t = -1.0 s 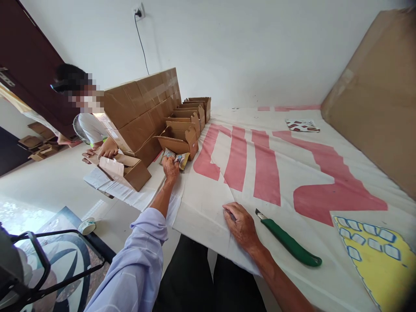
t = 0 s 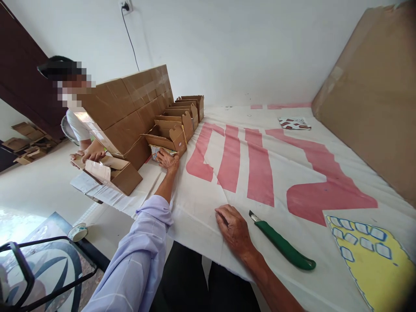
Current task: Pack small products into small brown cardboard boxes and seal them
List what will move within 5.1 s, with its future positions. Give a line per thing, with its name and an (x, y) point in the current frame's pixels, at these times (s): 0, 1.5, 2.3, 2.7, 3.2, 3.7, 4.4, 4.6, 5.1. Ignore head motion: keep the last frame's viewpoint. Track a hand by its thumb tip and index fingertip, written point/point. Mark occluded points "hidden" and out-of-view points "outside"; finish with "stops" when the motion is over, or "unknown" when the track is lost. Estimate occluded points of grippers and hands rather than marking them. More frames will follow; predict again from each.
small brown cardboard box: (124, 176) (124, 176) (124, 176) (124, 176) (124, 176) (124, 176) (131, 181) (133, 182) (184, 214)
left hand: (177, 153)/(161, 147) (176, 196)/(177, 186) (181, 219)/(185, 216) (181, 220)/(185, 216) (183, 222)/(186, 218) (185, 221)/(187, 215) (129, 193)/(136, 179) (131, 195)/(139, 181) (200, 231)/(204, 218)
right hand: (219, 214)/(213, 214) (266, 232)/(267, 222) (271, 237)/(272, 235) (272, 237)/(273, 234) (273, 239)/(273, 237) (271, 232)/(273, 226) stops

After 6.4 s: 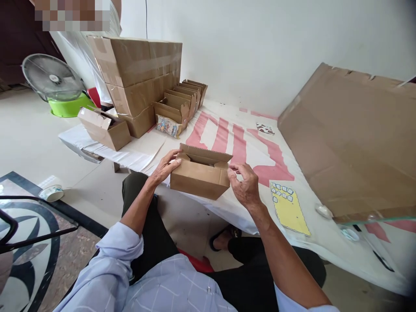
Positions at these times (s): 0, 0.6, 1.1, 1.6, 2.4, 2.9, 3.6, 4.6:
left hand: (181, 160)/(183, 152) (183, 161)/(184, 149) (183, 163)/(184, 150) (184, 164)/(184, 150) (181, 164)/(182, 153) (182, 164)/(182, 154) (182, 165)/(181, 155) (179, 167)/(175, 156)
right hand: (229, 168)/(226, 167) (210, 173)/(209, 167) (208, 174)/(211, 170) (210, 177)/(215, 177) (208, 168)/(205, 173) (267, 180)/(263, 181) (290, 196)/(286, 198) (333, 211)/(327, 210)

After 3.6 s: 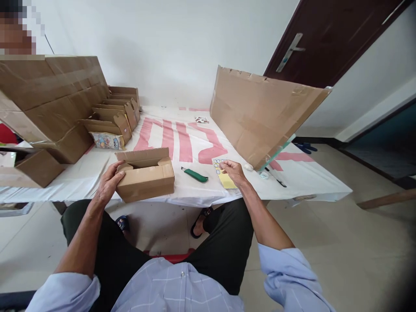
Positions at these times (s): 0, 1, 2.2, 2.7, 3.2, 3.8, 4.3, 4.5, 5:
wad of clear tape: (248, 166) (248, 166) (248, 166) (248, 166) (243, 170) (243, 171) (242, 171) (241, 171) (239, 170)
right hand: (220, 164)/(220, 167) (252, 164)/(250, 165) (244, 163)/(246, 163) (245, 168)/(246, 164) (245, 169)/(244, 165) (243, 169)/(241, 172) (242, 169)/(241, 168) (241, 170)/(241, 167) (238, 162)/(239, 159)

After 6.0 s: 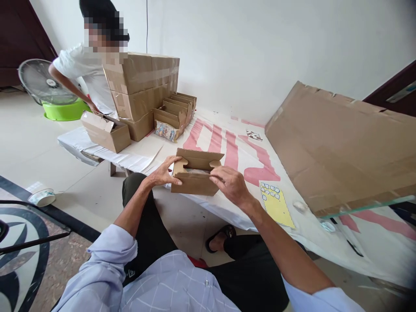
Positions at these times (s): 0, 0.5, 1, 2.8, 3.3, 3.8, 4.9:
small brown cardboard box: (196, 173) (197, 174) (196, 173) (190, 173) (195, 172) (196, 172) (206, 148)
pink wet wipes pack: hidden (197, 175) (197, 175) hidden (196, 174) (197, 173) (208, 193)
left hand: (182, 183)/(183, 158) (178, 183)/(189, 161) (180, 181)/(190, 165) (186, 189)/(179, 153) (185, 189)/(180, 153) (185, 189)/(179, 153) (195, 200)/(203, 170)
right hand: (211, 176)/(208, 178) (206, 179)/(204, 183) (212, 177)/(218, 177) unknown

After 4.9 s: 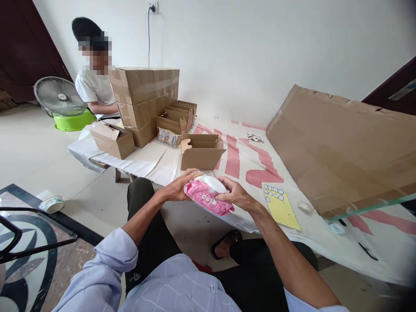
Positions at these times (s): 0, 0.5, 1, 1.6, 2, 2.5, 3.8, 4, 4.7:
pink wet wipes pack: (208, 194) (192, 173) (186, 179) (192, 163) (195, 154) (192, 158) (195, 171) (192, 181) (191, 182)
left hand: (197, 202)/(204, 173) (182, 176)/(182, 167) (177, 169)/(176, 176) (178, 161)/(181, 159) (178, 153)/(182, 149) (181, 155)/(182, 156) (184, 170)/(189, 170) (182, 186)/(187, 178) (182, 187)/(187, 170)
right hand: (215, 194)/(212, 181) (206, 178)/(201, 166) (199, 177)/(190, 174) (209, 162)/(202, 155) (215, 154)/(203, 148) (207, 156)/(200, 156) (204, 180)/(205, 163) (203, 189)/(202, 171) (220, 156)/(226, 141)

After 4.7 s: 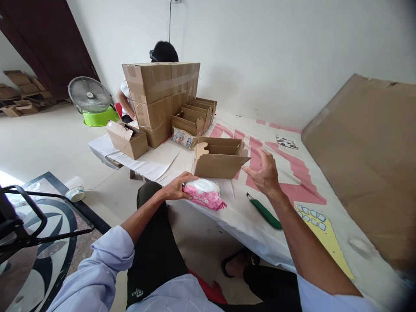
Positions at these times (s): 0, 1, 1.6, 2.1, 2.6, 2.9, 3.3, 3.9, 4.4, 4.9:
small brown cardboard box: (220, 159) (219, 175) (222, 162) (206, 153) (172, 139) (175, 139) (176, 137) (182, 132) (189, 126) (193, 123)
pink wet wipes pack: (204, 193) (205, 199) (205, 199) (205, 199) (205, 199) (205, 199) (215, 198) (215, 202) stops
left hand: (193, 200)/(200, 180) (204, 191)/(202, 160) (204, 175)/(204, 153) (188, 162)/(186, 154) (171, 151)/(157, 140) (183, 159)/(166, 143) (186, 156)/(168, 142) (192, 149)/(176, 139) (199, 141)/(183, 132) (203, 138)/(192, 131)
right hand: (242, 166)/(250, 149) (241, 197)/(233, 193) (239, 180)/(245, 172) (219, 170)/(219, 162) (195, 160)/(193, 154) (209, 190)/(208, 177) (223, 206)/(222, 187) (223, 211)/(229, 190) stops

